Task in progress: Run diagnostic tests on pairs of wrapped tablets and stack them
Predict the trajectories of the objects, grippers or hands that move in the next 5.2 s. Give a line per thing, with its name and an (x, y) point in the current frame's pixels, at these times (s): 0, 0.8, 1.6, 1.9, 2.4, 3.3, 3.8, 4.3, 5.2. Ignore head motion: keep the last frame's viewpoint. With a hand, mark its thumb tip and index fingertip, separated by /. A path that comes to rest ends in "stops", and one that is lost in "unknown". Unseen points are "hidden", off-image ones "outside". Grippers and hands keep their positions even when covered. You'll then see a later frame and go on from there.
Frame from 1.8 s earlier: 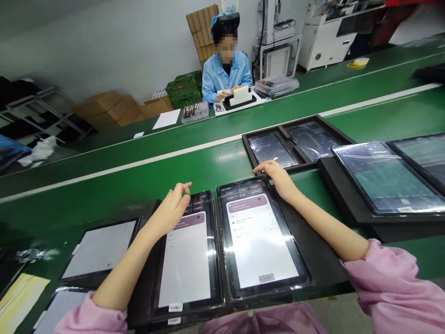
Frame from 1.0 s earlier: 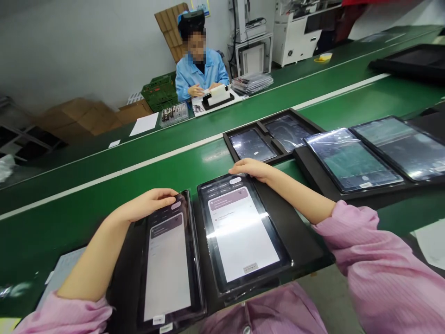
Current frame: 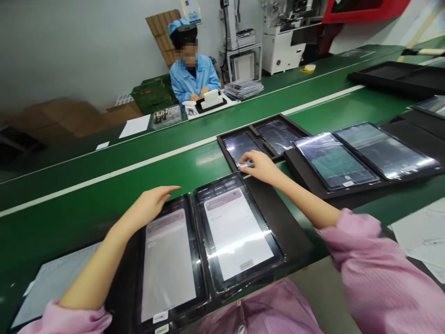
left hand: (176, 193)/(181, 191) (188, 212)/(198, 211) (189, 218)/(199, 216) (191, 218)/(200, 216) (190, 241)/(198, 203) (191, 232)/(195, 201) (190, 238)/(197, 205) (193, 224)/(200, 217) (188, 214)/(198, 210)
right hand: (240, 173)/(240, 171) (251, 196)/(253, 188) (251, 195)/(255, 191) (251, 195)/(256, 192) (252, 201)/(249, 204) (254, 191)/(257, 191) (253, 192)/(257, 192) (251, 194)/(256, 195) (251, 193)/(255, 191)

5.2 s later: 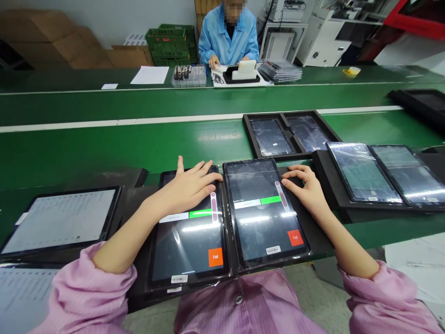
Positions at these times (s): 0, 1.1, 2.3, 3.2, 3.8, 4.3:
left hand: (215, 184)/(220, 182) (219, 185)/(222, 181) (217, 189)/(221, 185) (183, 219)/(195, 186) (153, 263)/(162, 215) (177, 240)/(187, 191)
right hand: (280, 180)/(281, 179) (281, 180)/(280, 175) (281, 180)/(283, 181) (279, 234)/(267, 219) (287, 181)/(283, 173) (278, 179)/(279, 171)

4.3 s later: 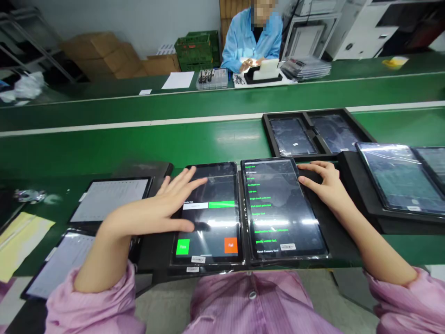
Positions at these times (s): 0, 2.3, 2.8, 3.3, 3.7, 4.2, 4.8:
plastic-wrapped black tablet: (209, 213) outside outside outside stops
plastic-wrapped black tablet: (282, 207) outside outside outside outside outside hidden
black foam pad: (244, 213) outside outside (420, 197) stops
plastic-wrapped black tablet: hidden (244, 168) (244, 168) (244, 168) (201, 227) stops
plastic-wrapped black tablet: hidden (264, 210) (264, 210) (264, 210) (269, 215) stops
left hand: (197, 224)/(207, 182) (368, 168)/(349, 168) (389, 183)/(371, 180) (231, 175)/(227, 172) (224, 180)/(222, 177) unknown

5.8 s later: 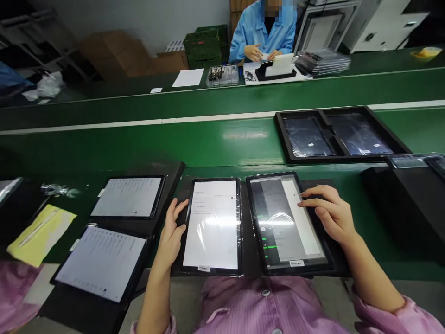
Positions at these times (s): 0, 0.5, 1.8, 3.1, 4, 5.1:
left hand: (184, 224)/(176, 199) (184, 225)/(177, 200) (188, 222)/(184, 199) (239, 198)/(241, 174) (218, 189)/(219, 186) (234, 176)/(224, 174)
right hand: (318, 211)/(300, 211) (321, 225)/(293, 217) (328, 234)/(291, 216) (294, 175)/(274, 172) (306, 167)/(280, 178) (276, 169)/(285, 171)

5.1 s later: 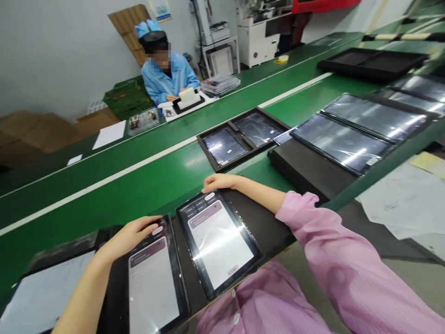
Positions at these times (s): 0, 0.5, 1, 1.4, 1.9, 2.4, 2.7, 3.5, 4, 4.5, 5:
left hand: (162, 222)/(163, 220) (158, 231)/(163, 216) (166, 225)/(168, 215) (179, 231)/(175, 219) (177, 229)/(177, 222) (170, 272)/(167, 240) (153, 299)/(149, 273) (119, 312)/(124, 291) (96, 323)/(123, 294) (98, 333)/(138, 300) (104, 327)/(129, 298)
right hand: (196, 196)/(210, 191) (199, 200)/(211, 188) (224, 195)/(220, 189) (236, 208)/(234, 202) (240, 207)/(236, 200) (237, 216)/(233, 206) (242, 234)/(231, 219) (246, 216)/(238, 202) (219, 314)/(201, 281) (232, 204)/(230, 200) (229, 219)/(228, 224)

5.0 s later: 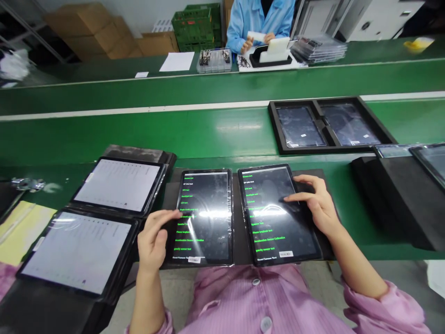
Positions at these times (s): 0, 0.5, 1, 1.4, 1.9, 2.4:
left hand: (164, 227)/(178, 215) (183, 214)/(194, 200) (237, 188)/(234, 180) (236, 196)/(233, 190) (232, 188)/(232, 190) (229, 182)/(232, 181)
right hand: (308, 200)/(287, 202) (306, 194)/(285, 196) (295, 184)/(292, 179) (294, 186)/(294, 184) (293, 185)/(295, 186) (293, 183)/(290, 177)

